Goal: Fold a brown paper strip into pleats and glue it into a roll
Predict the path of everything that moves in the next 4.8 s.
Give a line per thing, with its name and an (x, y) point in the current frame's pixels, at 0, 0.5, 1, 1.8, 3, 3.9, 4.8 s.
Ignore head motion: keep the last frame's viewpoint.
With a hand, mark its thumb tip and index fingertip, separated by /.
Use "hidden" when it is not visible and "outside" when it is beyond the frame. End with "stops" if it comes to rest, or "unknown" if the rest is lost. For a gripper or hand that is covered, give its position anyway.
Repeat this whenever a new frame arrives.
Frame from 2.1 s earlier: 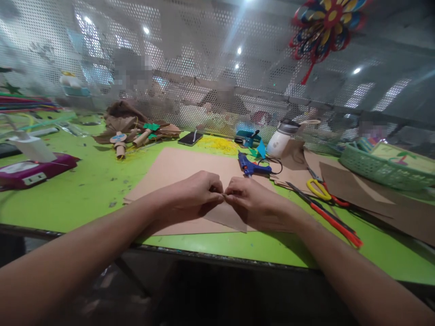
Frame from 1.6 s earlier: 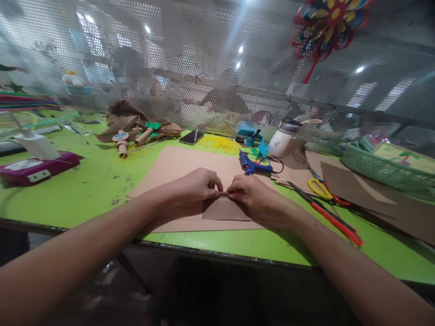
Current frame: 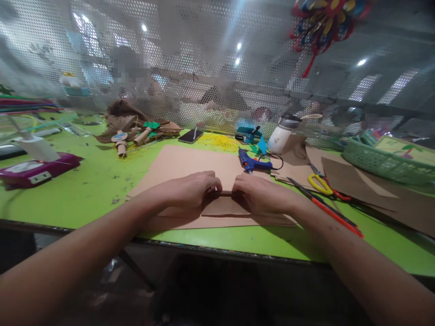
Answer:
brown paper strip: (226, 205) (225, 205) (225, 205) (224, 206) (215, 187) (226, 189) (227, 183)
left hand: (214, 198)/(218, 200) (219, 197)/(216, 202) (223, 195)/(220, 197) (213, 199)/(216, 201) (222, 179)/(219, 188) (223, 182)/(226, 184) (216, 182)/(217, 187)
right hand: (240, 199)/(238, 200) (237, 197)/(238, 199) (231, 198)/(228, 199) (238, 203)/(236, 203) (230, 184)/(224, 169) (235, 181)/(233, 183) (239, 180)/(239, 187)

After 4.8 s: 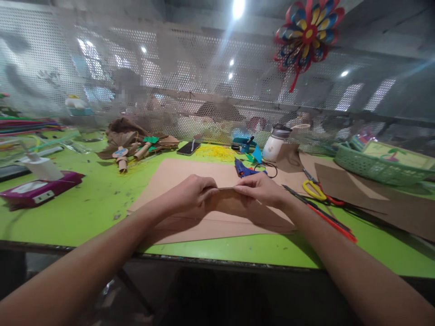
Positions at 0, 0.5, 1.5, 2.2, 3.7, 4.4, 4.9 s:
brown paper strip: (226, 194) (227, 188) (232, 195) (226, 214) (225, 211) (225, 213) (224, 209)
left hand: (215, 193)/(216, 198) (216, 186)/(210, 198) (227, 195)/(231, 201) (220, 203)/(221, 205) (216, 208)/(221, 210) unknown
right hand: (236, 190)/(237, 197) (238, 184)/(241, 189) (239, 194)/(233, 197) (233, 205)/(231, 208) (240, 208)/(235, 210) stops

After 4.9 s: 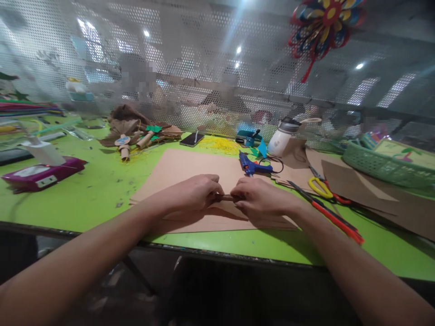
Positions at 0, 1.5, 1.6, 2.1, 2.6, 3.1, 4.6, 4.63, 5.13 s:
brown paper strip: (227, 202) (215, 194) (216, 194) (227, 186) (232, 186) (234, 186) (230, 191) stops
left hand: (214, 199)/(218, 205) (230, 182)/(217, 194) (231, 183)/(222, 193) (228, 183)/(228, 190) (227, 188)/(229, 186) (228, 197)/(228, 190) (220, 191)/(219, 197) (220, 191)/(220, 198) (222, 187)/(222, 192)
right hand: (241, 202)/(237, 204) (232, 191)/(231, 193) (233, 189)/(231, 191) (239, 179)/(233, 172) (240, 181)/(237, 182) (238, 183)/(235, 184) (238, 189)/(237, 195) (237, 190)/(237, 195) (237, 187)/(245, 198)

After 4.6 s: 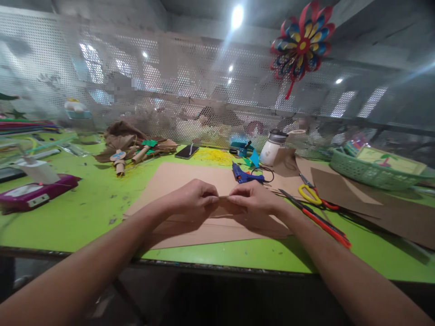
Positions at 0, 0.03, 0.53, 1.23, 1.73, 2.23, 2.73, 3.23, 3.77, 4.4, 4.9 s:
brown paper strip: (224, 202) (224, 202) (222, 200) (223, 197) (237, 207) (234, 203) (224, 217) stops
left hand: (215, 202)/(214, 209) (215, 203)/(214, 209) (216, 199)/(217, 203) (217, 193)/(216, 200) (217, 197)/(221, 199) (226, 204)/(231, 209) (223, 209)/(218, 216) (222, 208)/(222, 212) (224, 208)/(220, 214) (219, 212)/(219, 216) (218, 212)/(220, 217)
right hand: (231, 200)/(232, 205) (231, 201)/(231, 206) (230, 198)/(238, 208) (233, 195)/(241, 204) (243, 197)/(228, 184) (237, 199)/(230, 199) (227, 210)/(227, 216) (229, 210)/(231, 218) (230, 210)/(230, 216) (240, 215)/(238, 219) (240, 218)/(238, 219)

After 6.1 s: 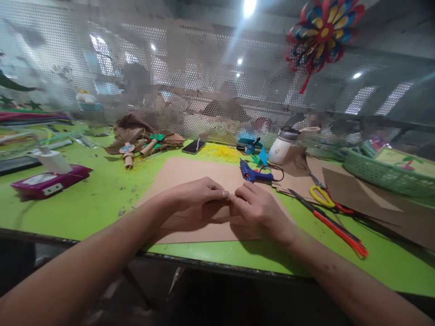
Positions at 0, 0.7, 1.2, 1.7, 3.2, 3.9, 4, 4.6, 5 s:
brown paper strip: (220, 205) (231, 198) (232, 202) stops
left hand: (230, 196)/(217, 206) (231, 197)/(234, 202) (230, 202)/(232, 205) (229, 204)/(226, 208) (230, 202)/(230, 204) stops
right hand: (237, 205)/(235, 208) (238, 195)/(232, 195) (240, 199)/(238, 203) (241, 203)/(244, 211) stops

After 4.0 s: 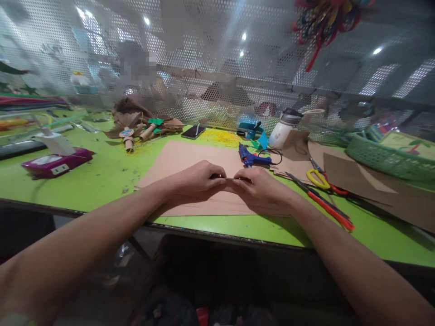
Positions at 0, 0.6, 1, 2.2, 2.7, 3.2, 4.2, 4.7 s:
brown paper strip: (229, 182) (230, 183) (229, 181) (226, 182) (226, 181) (224, 180) (218, 184) (217, 184)
left hand: (227, 182)/(227, 185) (226, 182)/(226, 184) (226, 182)/(225, 184) (225, 182)/(223, 186) (225, 181)/(223, 185) (220, 181)/(218, 185) (206, 184)/(210, 186) (202, 182)/(207, 185)
right hand: (235, 182)/(240, 191) (235, 182)/(240, 192) (235, 182)/(239, 192) (234, 182)/(238, 192) (233, 183)/(238, 193) (231, 182)/(230, 187) (226, 185)/(225, 187) (229, 186)/(228, 189)

